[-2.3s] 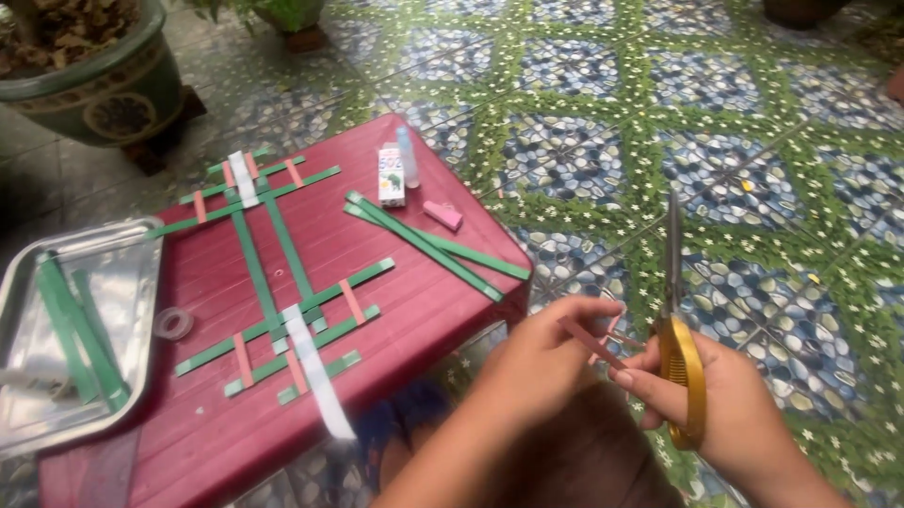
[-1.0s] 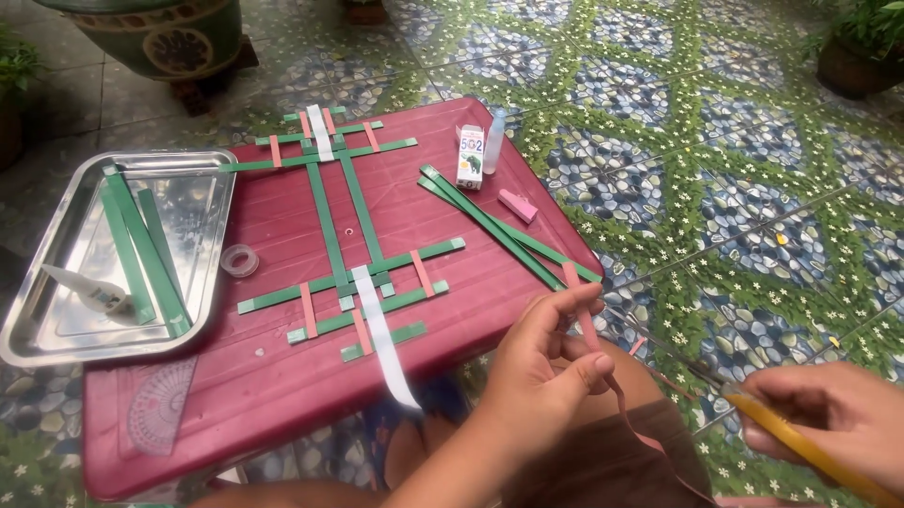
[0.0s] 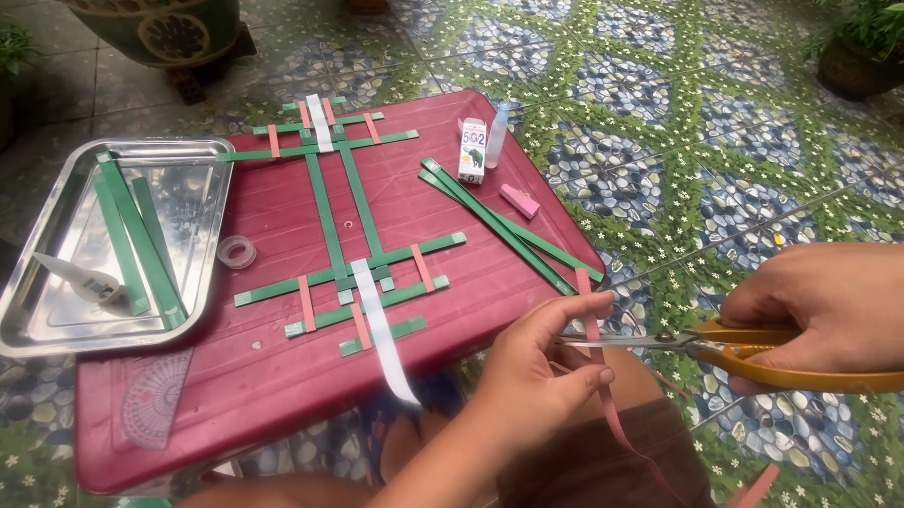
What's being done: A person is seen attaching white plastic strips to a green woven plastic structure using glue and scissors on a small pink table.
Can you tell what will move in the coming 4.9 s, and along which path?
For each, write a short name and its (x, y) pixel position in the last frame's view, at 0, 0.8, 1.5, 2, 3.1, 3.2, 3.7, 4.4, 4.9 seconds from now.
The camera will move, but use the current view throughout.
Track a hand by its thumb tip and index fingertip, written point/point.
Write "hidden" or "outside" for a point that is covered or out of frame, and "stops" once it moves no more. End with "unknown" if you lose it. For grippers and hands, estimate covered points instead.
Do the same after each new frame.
yellow-handled scissors: (713, 346) (706, 347) (698, 354) (699, 357) (706, 356) (731, 366) (730, 420) (602, 288) (429, 196)
long pink plastic strip: (624, 440) (626, 447) (626, 450) (623, 452) (639, 446) (642, 442) (666, 419) hidden hidden
short pink strip piece: hidden hidden hidden hidden hidden hidden (592, 329) (331, 235) (340, 248)
left hand: (608, 376)/(613, 301) (613, 383)/(614, 304) (611, 383)/(612, 307) (609, 387)/(609, 311) (606, 386)/(604, 311) (605, 383)/(601, 311) (633, 396)/(615, 319) (344, 248)/(329, 225) (336, 256)/(350, 255)
right hand: (722, 386)/(776, 370) (707, 384)/(752, 378) (706, 398)/(764, 378) (709, 374)/(774, 362) (712, 375)/(787, 380) (735, 392)/(802, 401) (690, 468)/(697, 454) (575, 293)/(578, 280) (425, 211)/(452, 229)

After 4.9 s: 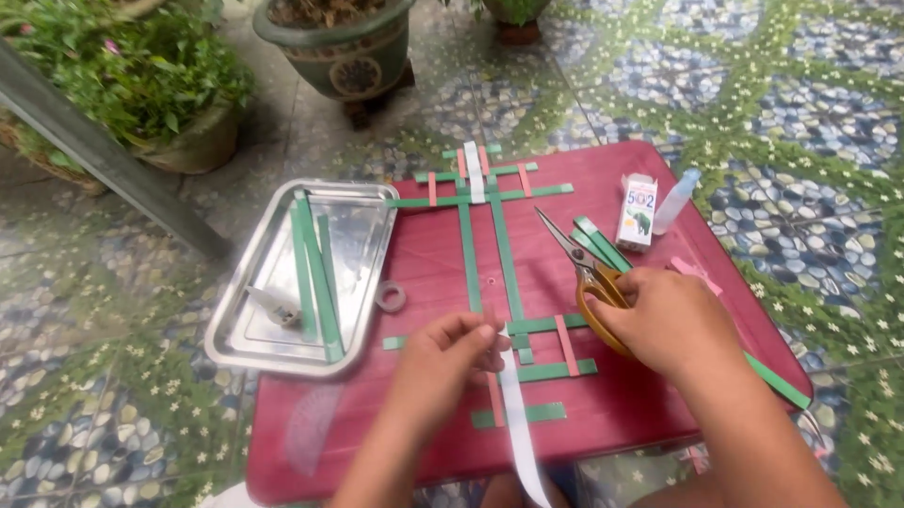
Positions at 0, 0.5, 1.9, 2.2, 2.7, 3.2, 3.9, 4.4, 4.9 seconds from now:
yellow-handled scissors: (590, 275) (542, 246) (570, 244) (567, 271) (537, 351) (533, 352) (537, 351) stops
short pink strip piece: (490, 322) (490, 329) (490, 311) (472, 304) (468, 305) (473, 311) (479, 320) (483, 328) (481, 327)
left hand: (486, 330)/(498, 329) (490, 326)/(496, 335) (475, 318)/(500, 337) (469, 313)/(484, 295) (468, 307)/(476, 319) (473, 311)/(481, 325) (479, 321)/(486, 326) stops
right hand: (585, 293)/(612, 313) (553, 265)/(573, 269) (579, 275)/(567, 274) (561, 324)/(540, 290) (512, 384)/(517, 365) (502, 387)/(522, 374) (515, 391)/(551, 371) (526, 377)/(566, 373) (533, 372)/(561, 375)

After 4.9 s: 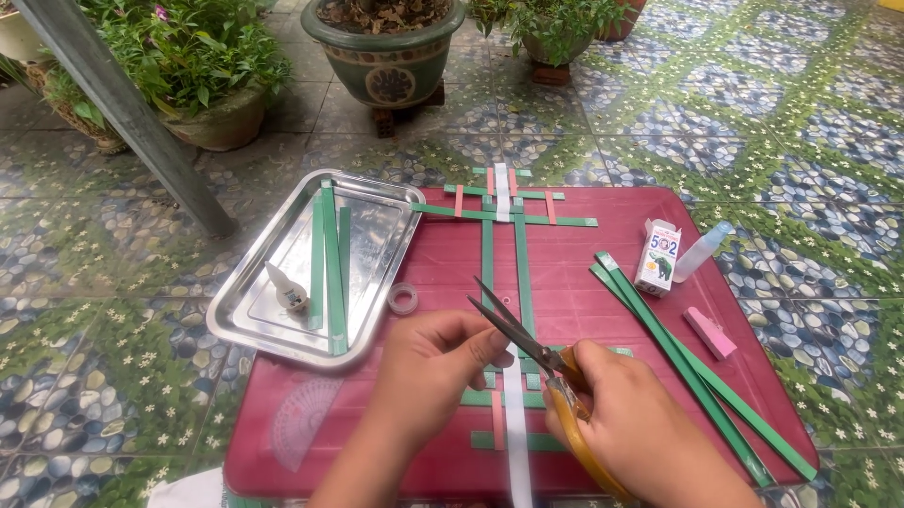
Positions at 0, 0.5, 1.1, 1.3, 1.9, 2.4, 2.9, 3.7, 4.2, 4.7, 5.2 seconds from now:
yellow-handled scissors: (558, 378) (556, 380) (591, 403) (605, 415) (607, 418) (615, 420) outside (617, 372) (627, 350) (633, 340) (612, 358)
short pink strip piece: (507, 337) (503, 336) hidden hidden hidden hidden (457, 291) (522, 325) (549, 346) (570, 364) (547, 341)
left hand: (506, 335)/(507, 344) (502, 334)/(505, 342) (537, 371)/(543, 377) (539, 386)/(539, 401) (541, 392)/(541, 412) (567, 411)/(562, 421) (454, 297)/(466, 297) (503, 318)/(472, 317) (537, 341)/(521, 317) (557, 370)/(565, 355) (544, 349)/(549, 349)
right hand: (548, 394)/(577, 402) (547, 394)/(572, 400) (603, 427)/(608, 405) (609, 441)/(614, 408) (610, 448)/(615, 408) (612, 450)/(616, 414) outside (570, 403)/(577, 425) (571, 364)/(571, 362) (578, 360)/(581, 368) (563, 376)/(578, 387)

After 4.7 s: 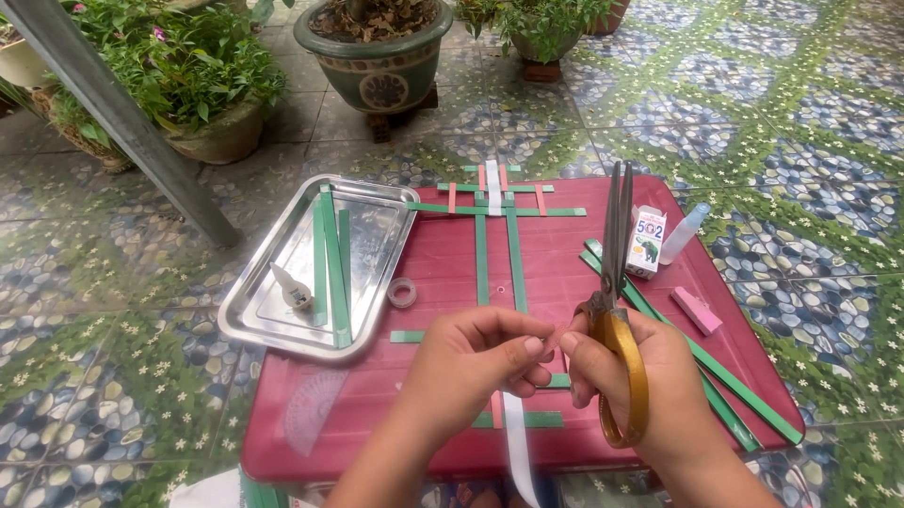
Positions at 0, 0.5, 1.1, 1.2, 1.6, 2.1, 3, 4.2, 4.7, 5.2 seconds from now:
yellow-handled scissors: (609, 313) (591, 332) (588, 315) (590, 310) (612, 298) (614, 311) (573, 277) stops
short pink strip piece: (554, 340) (532, 320) (475, 282) (467, 279) hidden hidden hidden (511, 356) hidden hidden
left hand: (541, 345)/(549, 331) (528, 327)/(534, 327) (478, 289)/(479, 294) (470, 289)/(470, 294) (454, 326)/(462, 331) (508, 400)/(508, 348) (516, 404)/(508, 350) (515, 328)/(517, 333) (449, 309)/(466, 305) (376, 274)/(381, 271)
right hand: (562, 336)/(565, 344) (549, 351)/(564, 361) (562, 342)/(573, 347) (589, 340)/(599, 349) (614, 320)/(640, 346) (620, 346)/(642, 331) (592, 299)/(601, 299) (521, 367)/(518, 358) (564, 319)/(559, 324) (680, 273)/(675, 268)

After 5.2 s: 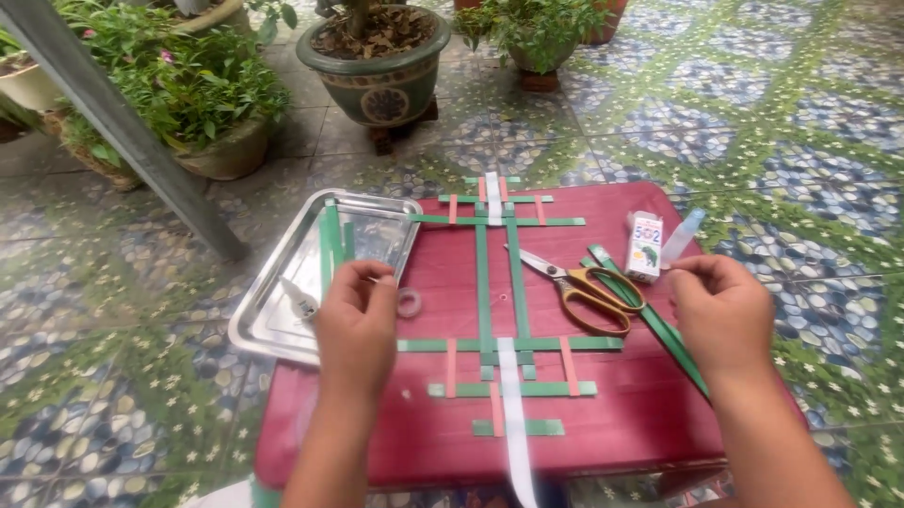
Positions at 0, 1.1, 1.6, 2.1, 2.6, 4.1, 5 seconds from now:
small white glue bottle: (304, 305) (533, 337) (529, 340) (530, 341) (583, 329) (587, 419) (577, 417)
pointed glue cap: (287, 286) (514, 311) (509, 305) (433, 275) (438, 306) (430, 323) (430, 323)
left hand: (384, 283)/(388, 281) (541, 343)/(515, 342) (516, 313)/(517, 316) (445, 281)/(447, 280) (443, 312)/(436, 312) (501, 387)/(488, 377) (508, 408)/(485, 389)
right hand: (679, 277)/(674, 272) (527, 353)/(513, 344) (526, 357)/(517, 356) (524, 359)/(515, 346) (580, 352)/(571, 337) (605, 439)/(598, 423) (595, 433)/(587, 419)

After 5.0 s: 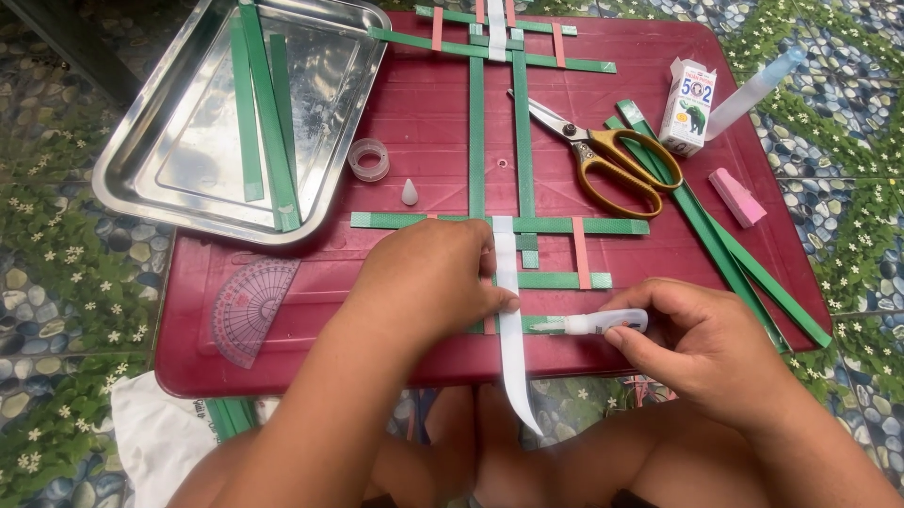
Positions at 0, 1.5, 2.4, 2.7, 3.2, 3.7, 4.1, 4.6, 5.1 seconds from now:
small white glue bottle: (605, 322) (604, 320) (603, 319) (604, 318) (602, 314) (602, 310) (601, 316) (604, 313) (613, 299)
right hand: (612, 337)/(601, 320) (610, 331)/(597, 318) (609, 331)/(598, 318) (610, 330)/(597, 317) (608, 327)/(598, 313) (606, 324)/(602, 311) (609, 328)/(597, 315) (609, 326)/(599, 313) (617, 311)/(610, 299)

